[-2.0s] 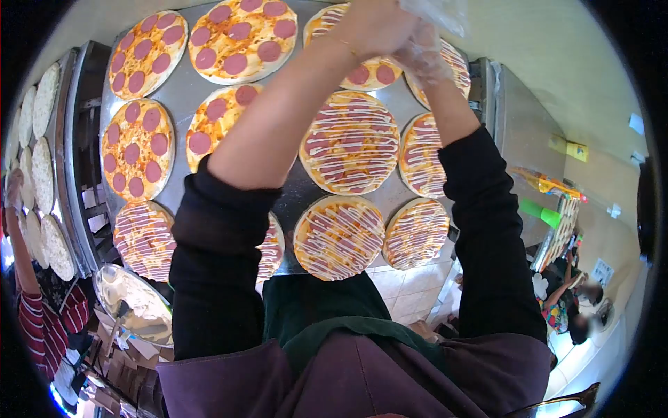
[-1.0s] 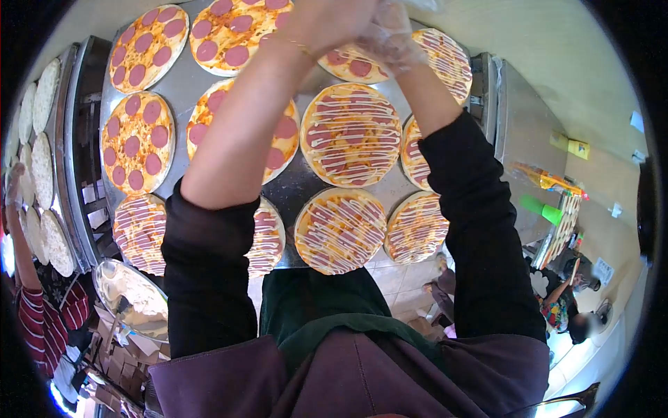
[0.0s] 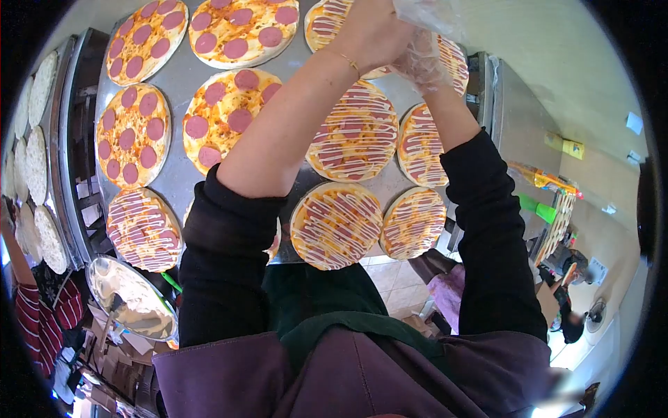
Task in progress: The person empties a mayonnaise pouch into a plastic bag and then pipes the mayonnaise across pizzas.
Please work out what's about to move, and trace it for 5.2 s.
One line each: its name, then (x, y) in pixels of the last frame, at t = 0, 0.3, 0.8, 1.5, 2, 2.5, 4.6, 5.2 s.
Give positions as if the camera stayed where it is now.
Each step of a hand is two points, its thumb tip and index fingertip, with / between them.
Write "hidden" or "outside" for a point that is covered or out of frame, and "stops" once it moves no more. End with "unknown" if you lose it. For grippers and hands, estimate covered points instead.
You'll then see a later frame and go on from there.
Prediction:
clear plastic piping bag of mayonnaise: (426, 15) (404, 14) outside outside outside outside outside outside
left hand: (422, 5)/(427, 3) outside outside outside outside outside outside outside
right hand: (324, 32)/outside (337, 34)/outside (328, 17)/outside outside outside outside outside outside

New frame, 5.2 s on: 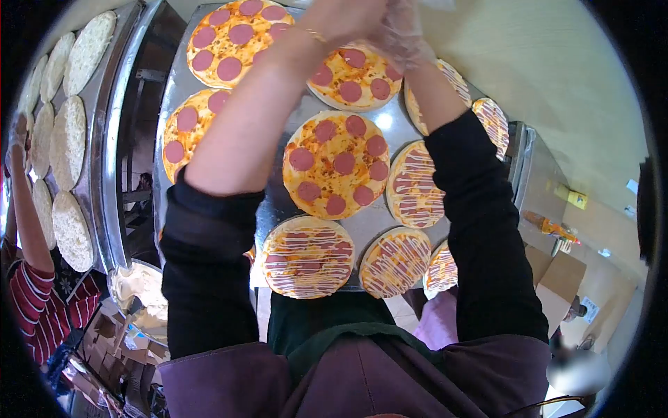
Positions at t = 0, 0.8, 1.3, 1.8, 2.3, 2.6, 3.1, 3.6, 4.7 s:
clear plastic piping bag of mayonnaise: (430, 3) (434, 14) (432, 17) (430, 20) (438, 32) (430, 31) (414, 31) (416, 38) (401, 48)
left hand: outside (421, 1)/(438, 6) outside (417, 6)/(428, 7) (429, 23)/(442, 27) outside/(362, 1) (399, 21)/(413, 20) (409, 38)/(420, 40) (396, 51)/(405, 48)
right hand: (341, 8)/outside (308, 18)/outside (282, 11)/outside (359, 32)/outside (325, 44)/outside (309, 45)/outside (314, 51)/(312, 9) (317, 63)/(313, 25) (307, 64)/(303, 29)

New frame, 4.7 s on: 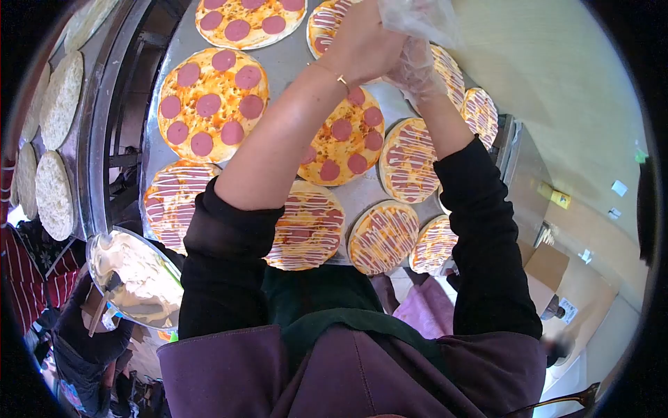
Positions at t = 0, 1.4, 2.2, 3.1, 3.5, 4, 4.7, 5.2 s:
clear plastic piping bag of mayonnaise: (413, 20) hidden (435, 50) (424, 56) (410, 60) hidden hidden (390, 72)
left hand: (409, 21)/(417, 21) (413, 28)/(421, 17) (421, 54)/(435, 44) (435, 77)/(448, 76) (416, 71)/(432, 65) (321, 36)/(325, 46) (324, 65)/(331, 58) (411, 105)/(405, 101)
right hand: (322, 25)/outside (347, 54)/(351, 38) (341, 67)/(350, 24) (358, 93)/(367, 55) (378, 120)/(362, 68) (328, 117)/(334, 48) (278, 82)/(269, 46) (348, 117)/(341, 82)

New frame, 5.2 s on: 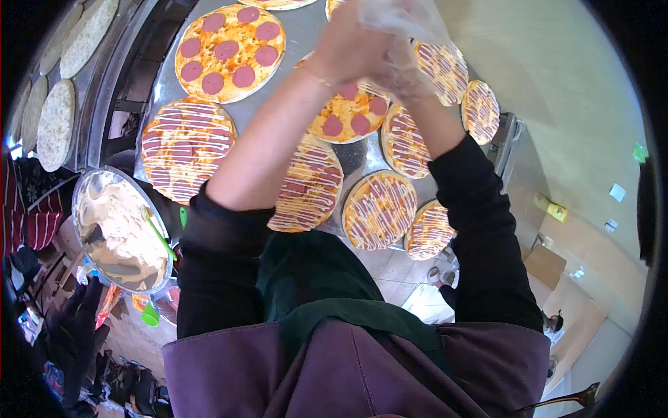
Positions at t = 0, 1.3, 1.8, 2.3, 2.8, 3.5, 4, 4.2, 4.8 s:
clear plastic piping bag of mayonnaise: (399, 19) (411, 47) (391, 43) (326, 33) (364, 43) (359, 48) (381, 76) (331, 54) (330, 60)
left hand: (416, 32)/(411, 30) (414, 61)/(426, 52) (396, 55)/(403, 42) (319, 57)/(330, 46) (356, 53)/(371, 43) (342, 68)/(356, 58) (381, 91)/(397, 86) (332, 62)/(340, 37) (329, 70)/(343, 52)
right hand: (358, 63)/(354, 36) (362, 86)/(364, 59) (330, 87)/(331, 44) (278, 73)/(280, 42) (308, 92)/(309, 63) (298, 81)/(299, 60) (311, 102)/(315, 94) (279, 77)/(278, 67) (303, 128)/(284, 89)

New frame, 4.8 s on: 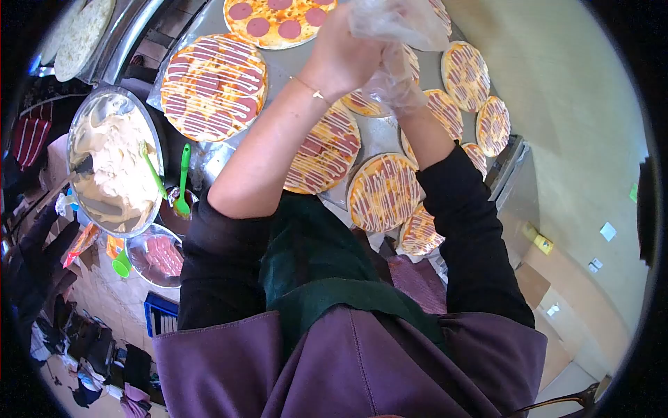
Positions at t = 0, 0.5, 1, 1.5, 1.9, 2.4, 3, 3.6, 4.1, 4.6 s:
clear plastic piping bag of mayonnaise: (395, 23) (405, 35) outside outside outside outside outside outside outside outside
left hand: (396, 28)/(410, 19) (398, 50)/(411, 40) (438, 21)/(444, 2) outside outside outside outside outside outside unknown
right hand: (348, 78)/(342, 38) (342, 72)/(350, 39) (388, 31)/(397, 7) outside outside outside outside outside outside outside

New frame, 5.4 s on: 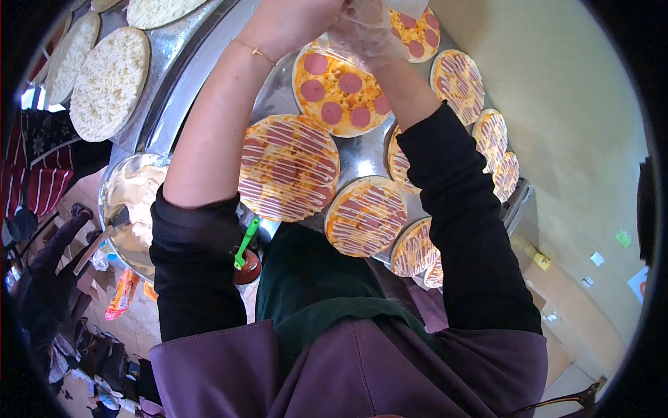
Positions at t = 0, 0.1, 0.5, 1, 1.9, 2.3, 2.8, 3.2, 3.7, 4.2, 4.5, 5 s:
clear plastic piping bag of mayonnaise: (403, 7) (419, 12) (443, 22) (460, 49) (432, 30) (427, 39) (387, 31) (423, 46) (428, 60) (389, 41) (412, 64) (409, 70)
left hand: outside outside (397, 18)/(414, 20) (427, 48)/(442, 51) (393, 29)/(414, 28) (398, 44)/(412, 41) (333, 7)/(365, 2) (388, 56)/(407, 53) (394, 67)/(411, 64) (345, 51)/(368, 47) (377, 73)/(399, 71) (376, 75)/(394, 73)
right hand: (346, 26)/outside (339, 23)/outside (383, 24)/(373, 3) (383, 42)/(384, 18) (351, 58)/(362, 21) (352, 55)/(353, 23) (312, 36)/(314, 7) (361, 62)/(349, 26) (384, 54)/(382, 28) (331, 62)/(324, 31) (352, 87)/(342, 45) (356, 99)/(344, 58)

